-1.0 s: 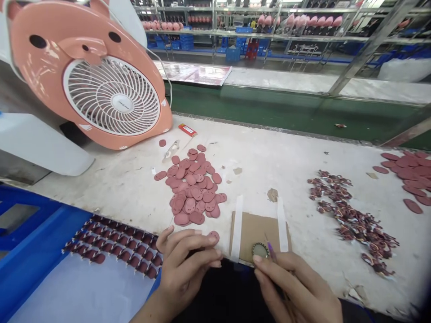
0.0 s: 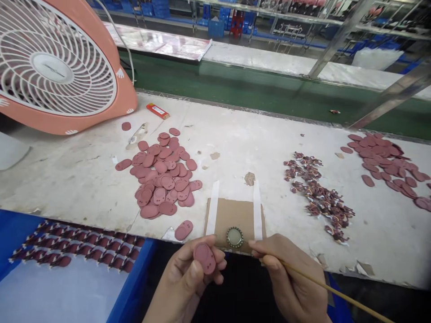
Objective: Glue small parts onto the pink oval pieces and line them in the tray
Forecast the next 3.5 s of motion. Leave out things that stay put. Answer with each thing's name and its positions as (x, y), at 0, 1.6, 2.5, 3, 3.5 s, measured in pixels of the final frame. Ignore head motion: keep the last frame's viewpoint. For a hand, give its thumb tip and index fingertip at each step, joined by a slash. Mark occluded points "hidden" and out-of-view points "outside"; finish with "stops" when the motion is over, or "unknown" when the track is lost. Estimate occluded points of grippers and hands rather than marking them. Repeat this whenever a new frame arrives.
wooden glue applicator with purple tip: (323, 285) (308, 300) (309, 259) hidden hidden
pink oval piece: (205, 258) (216, 266) (208, 259) (218, 268) (216, 264)
left hand: (202, 255)/(211, 238) (216, 273)/(223, 251) (208, 264)/(214, 245) (221, 276)/(225, 254) (220, 272)/(222, 251)
right hand: (267, 258)/(252, 246) (294, 280)/(263, 276) (256, 244)/(244, 248) unknown

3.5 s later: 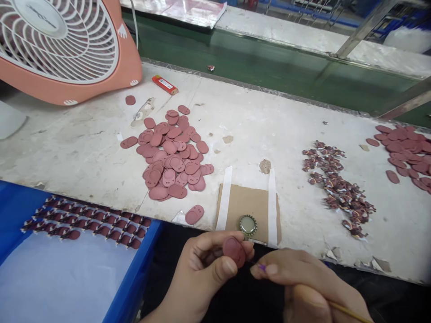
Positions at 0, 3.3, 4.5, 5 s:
wooden glue applicator with purple tip: hidden (395, 296) outside outside
pink oval piece: (234, 252) (245, 276) (255, 281) (263, 275)
small maroon and white figurine: (211, 68) (293, 255) (267, 279) (270, 272)
left hand: (238, 261)/(239, 239) (250, 281)/(256, 258) (265, 276)/(267, 278) unknown

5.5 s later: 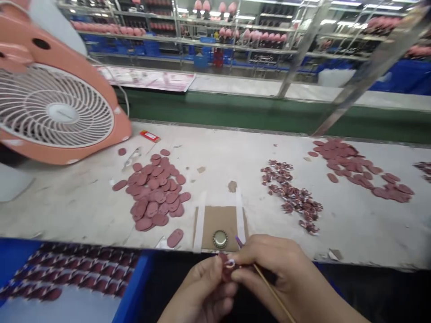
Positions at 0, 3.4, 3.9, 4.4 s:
wooden glue applicator with purple tip: (268, 285) hidden hidden (264, 270)
pink oval piece: (224, 266) hidden (216, 290) (209, 257)
small maroon and white figurine: (231, 265) hidden (223, 282) (211, 247)

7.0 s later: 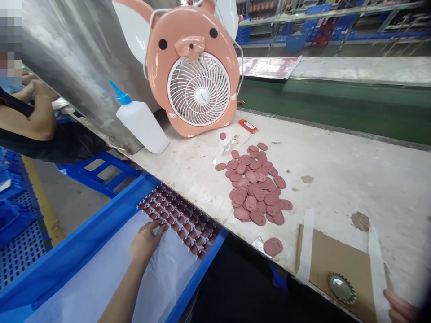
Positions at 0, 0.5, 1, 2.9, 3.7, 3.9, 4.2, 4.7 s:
pink oval piece: (158, 228) (166, 224) stops
pink oval piece: (273, 246) (273, 246) (337, 304) (339, 302) (344, 304) (343, 305) (340, 302) (336, 297)
left hand: (162, 225)/(158, 223) (260, 256)/(277, 250) outside/(322, 279) (345, 315)/(336, 289) (352, 320)/(340, 292) (351, 318)/(340, 291) (346, 315)/(336, 289) (341, 303)/(333, 282)

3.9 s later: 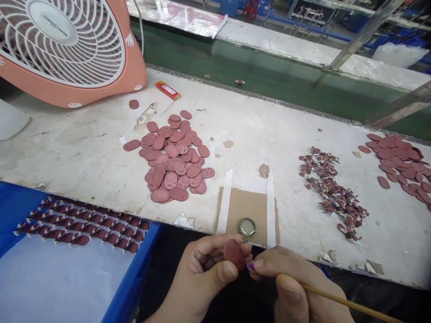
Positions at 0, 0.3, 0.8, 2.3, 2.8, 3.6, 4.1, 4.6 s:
wooden glue applicator with purple tip: (323, 294) (324, 292) (336, 238) hidden hidden (333, 310) (326, 312) (320, 310)
pink oval piece: (234, 256) (233, 254) (229, 250) hidden hidden (236, 268) (240, 263) (239, 260)
small maroon and white figurine: (240, 83) (240, 83) (240, 83) (240, 83) (321, 53) (260, 266) (255, 268) (252, 269)
left hand: (241, 263)/(240, 240) (238, 262)/(237, 239) (237, 252)/(237, 234) unknown
right hand: (284, 277)/(260, 274) (287, 276)/(262, 270) (270, 229)/(256, 231) (314, 66)/(313, 73) (303, 71)/(300, 79) (271, 291)/(270, 287) (267, 291)/(262, 291) (266, 297)/(264, 297)

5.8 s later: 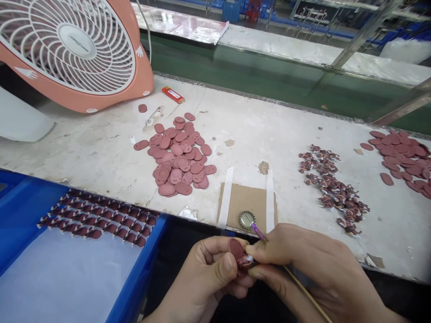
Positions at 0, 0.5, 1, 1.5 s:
wooden glue applicator with purple tip: (298, 284) (282, 269) (268, 256) (273, 261)
pink oval piece: (238, 251) (230, 244) (223, 237) (223, 235)
small maroon and white figurine: (246, 261) (240, 257) (234, 253) (229, 241)

